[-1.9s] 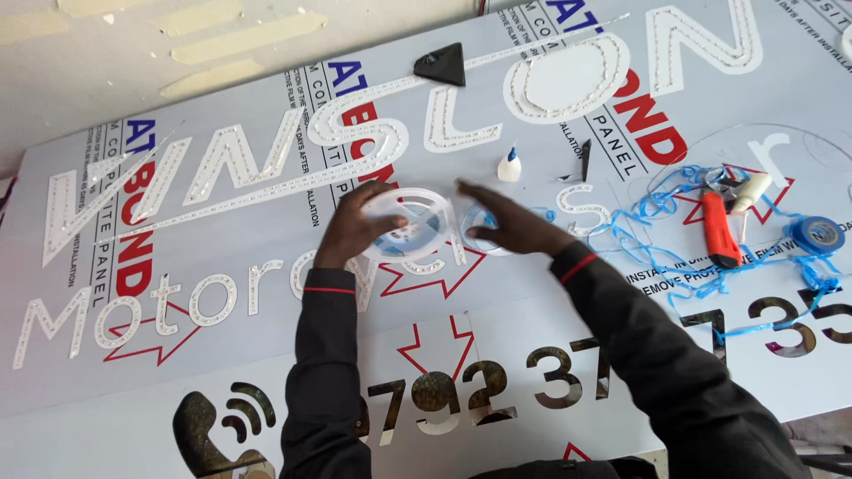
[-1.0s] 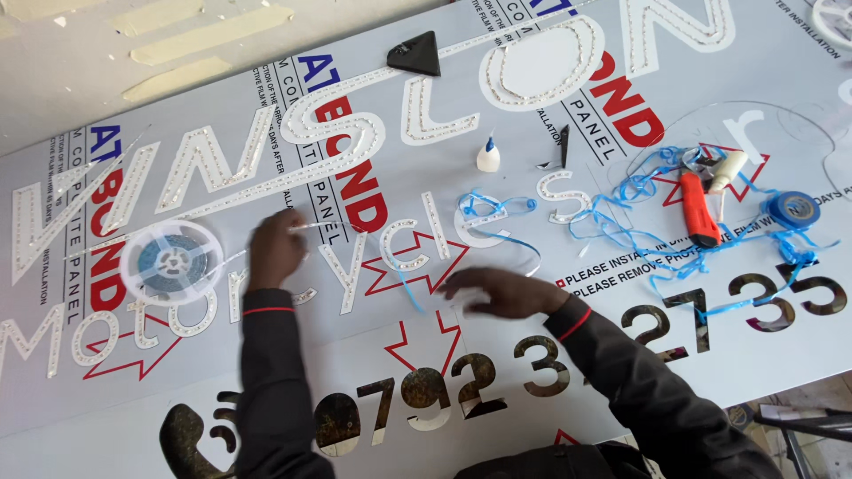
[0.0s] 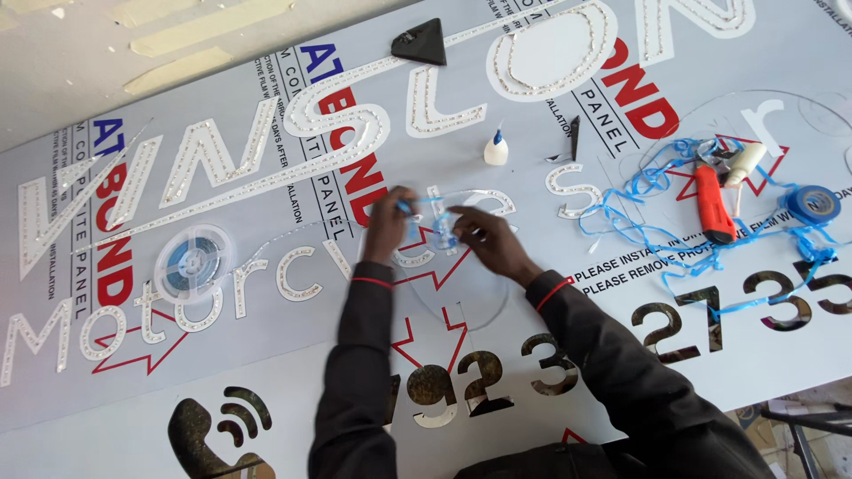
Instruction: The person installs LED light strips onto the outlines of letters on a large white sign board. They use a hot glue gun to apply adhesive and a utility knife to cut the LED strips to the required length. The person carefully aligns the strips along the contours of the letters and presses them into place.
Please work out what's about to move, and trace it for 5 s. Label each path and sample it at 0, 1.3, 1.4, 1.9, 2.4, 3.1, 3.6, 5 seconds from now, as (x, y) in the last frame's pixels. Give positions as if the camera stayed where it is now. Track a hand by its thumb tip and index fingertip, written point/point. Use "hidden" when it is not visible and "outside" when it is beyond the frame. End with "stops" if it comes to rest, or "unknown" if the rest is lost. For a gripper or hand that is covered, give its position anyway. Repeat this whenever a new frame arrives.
left hand: (408, 193)/(416, 201) (469, 195)/(469, 196) (467, 196)/(472, 184) (467, 188)/(468, 191) (469, 194)/(477, 189) (465, 206)/(474, 200) (462, 205)/(469, 197) (461, 211)/(464, 205)
right hand: (453, 234)/(445, 211) (509, 201)/(498, 189) (508, 200)/(497, 190) (510, 201)/(497, 191) (509, 203)/(495, 193) (505, 206)/(489, 196) (505, 209)/(481, 199) (508, 217)/(482, 200)

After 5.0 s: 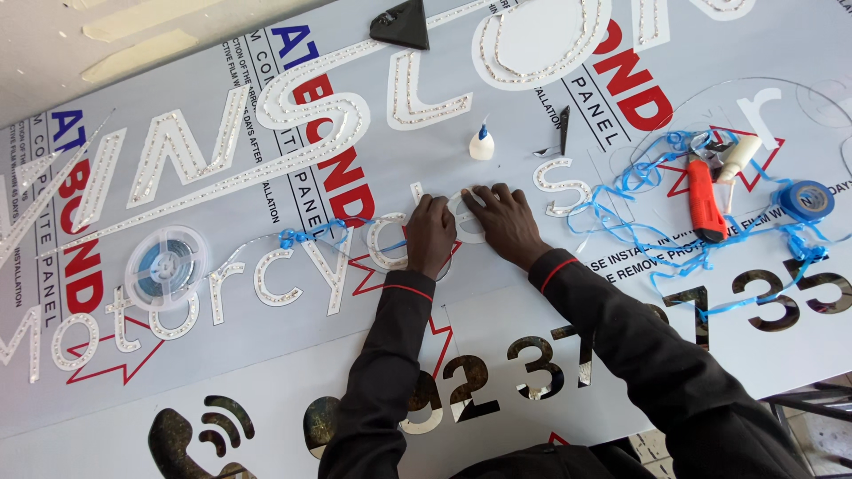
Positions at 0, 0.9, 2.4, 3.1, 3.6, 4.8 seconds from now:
length of white LED strip: (458, 198) (462, 197) (458, 198) (460, 198) (459, 207) (457, 221)
left hand: (444, 208)/(447, 202) (454, 214)/(456, 208) (445, 220)/(449, 212) (448, 219)/(452, 215) (460, 250)/(447, 252) (450, 214)/(451, 210)
right hand: (493, 214)/(466, 197) (491, 212)/(461, 201) (488, 219)/(459, 202) (487, 221)/(454, 202) (489, 222)/(475, 199) (466, 243)/(461, 242)

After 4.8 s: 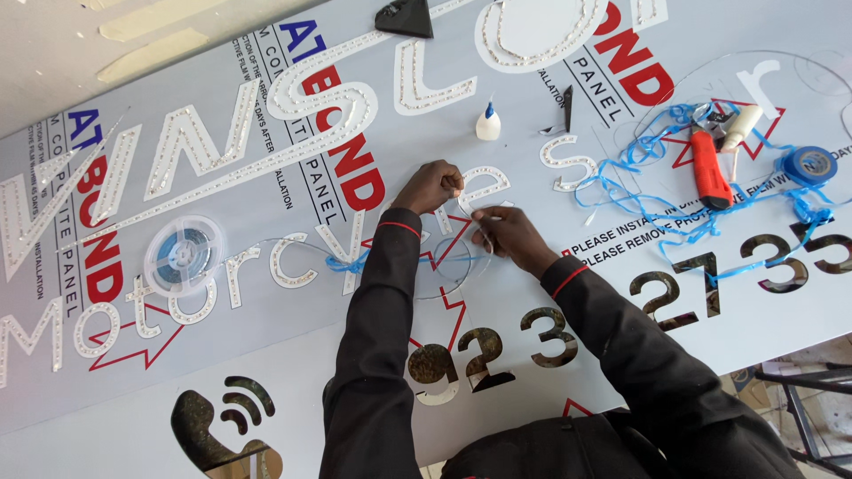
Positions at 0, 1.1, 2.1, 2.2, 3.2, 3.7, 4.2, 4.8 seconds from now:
left hand: (459, 194)/(459, 191) (455, 194)/(460, 193) (455, 197)/(458, 193) (455, 196)/(458, 194) (455, 194)/(459, 192) (457, 201)/(459, 200) (464, 224)/(467, 211) (476, 232)/(468, 210)
right hand: (476, 219)/(471, 220) (465, 204)/(462, 194) (481, 229)/(479, 216) (479, 228)/(479, 218) (476, 229)/(471, 226) (483, 226)/(481, 226) (483, 227)/(480, 224) (488, 215)/(490, 217)

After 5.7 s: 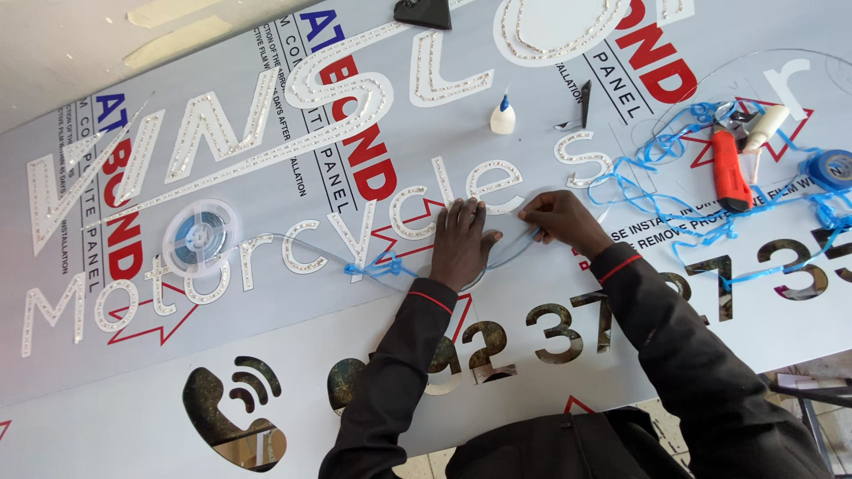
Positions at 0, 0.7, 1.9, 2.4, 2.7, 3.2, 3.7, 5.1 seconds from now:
length of white LED strip: (485, 192) (487, 188) (490, 190) (498, 185) (500, 185) (498, 187) (498, 189) (499, 179)
orange utility knife: (729, 169) (729, 169) (729, 169) (729, 169) (729, 169) (729, 169) (729, 169) (669, 170)
left hand: (503, 233)/(483, 205) (508, 240)/(492, 210) (523, 230)/(513, 209) (509, 200)/(509, 202) (515, 201)/(507, 203) (509, 208)/(509, 203) (505, 233)/(506, 243) (529, 198)/(532, 195)
right hand: (525, 218)/(522, 215) (527, 207)/(526, 203) (529, 198)/(523, 187) (529, 195)/(525, 192) (527, 195)/(523, 193) (539, 199)/(537, 183) (550, 205)/(545, 191) (681, 171)/(678, 146)

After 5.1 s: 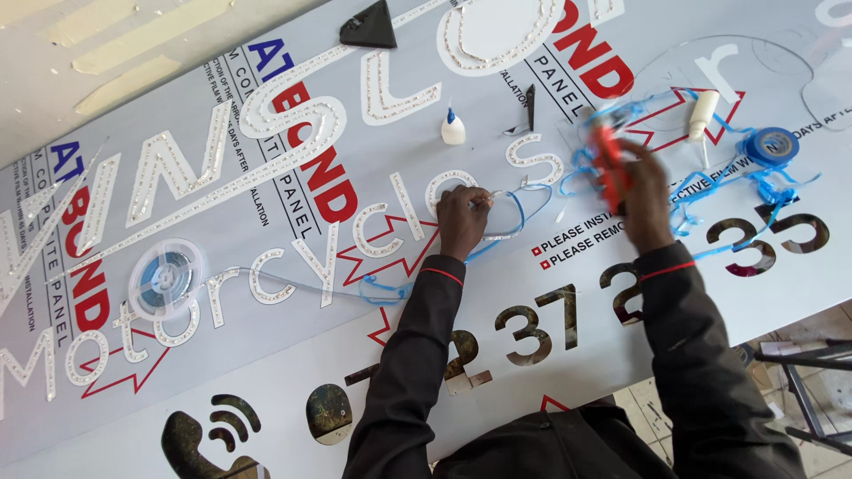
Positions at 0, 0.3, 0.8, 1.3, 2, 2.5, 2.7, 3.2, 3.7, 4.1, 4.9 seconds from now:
orange utility knife: (610, 162) (555, 189) (525, 213) (513, 221) (510, 220) (504, 221) (503, 221) (560, 188) (620, 159) stops
left hand: (487, 201)/(489, 198) (484, 201)/(487, 196) (484, 202)/(489, 198) (486, 201)/(489, 200) (487, 200)/(489, 201) (484, 203)/(488, 202) (484, 204)/(487, 203) (481, 199)/(483, 194) (472, 200)/(450, 163) (348, 236)/(336, 222) (216, 281)/(208, 275)
right hand: (621, 162)/(616, 139) (556, 210)/(560, 174) (527, 236)/(522, 201) (518, 242)/(512, 211) (517, 242)/(512, 211) (515, 241)/(507, 210) (513, 241)/(507, 212) (551, 206)/(560, 171) (504, 237)/(496, 231) (505, 223)/(496, 217) (478, 232)/(468, 226)

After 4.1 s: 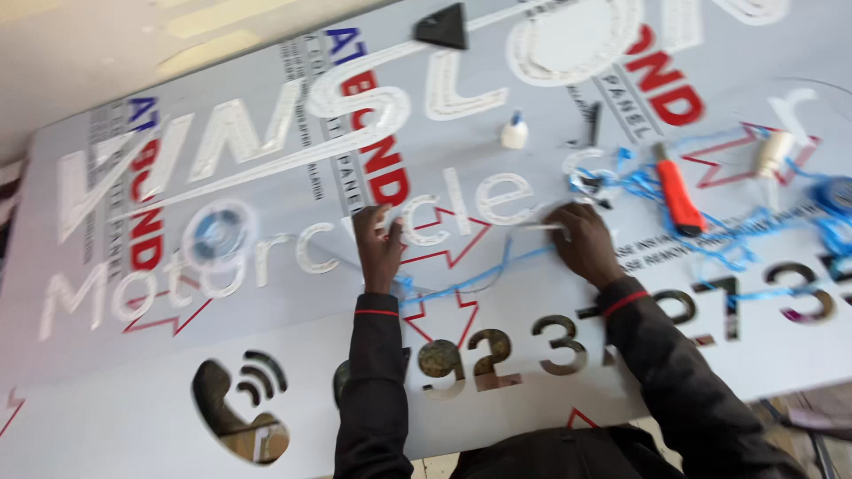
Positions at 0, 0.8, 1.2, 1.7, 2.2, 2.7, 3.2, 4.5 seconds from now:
white LED strip reel: (220, 236) (233, 234) (293, 194) (540, 193) (707, 113) outside outside outside
tangle of blue backing ribbon: (636, 184) (636, 184) (636, 184) (656, 189) (783, 168) (783, 168) (783, 168) outside
left hand: (399, 220)/(390, 204) (263, 245)/(257, 238) (279, 199)/(273, 196) (493, 184)/(492, 181) (638, 131)/(635, 124) outside (716, 176)/(663, 157) outside
right hand: (554, 231)/(545, 224) (526, 235)/(517, 229) (554, 226)/(543, 217) (624, 237)/(598, 219) (813, 202)/(791, 180) outside outside outside

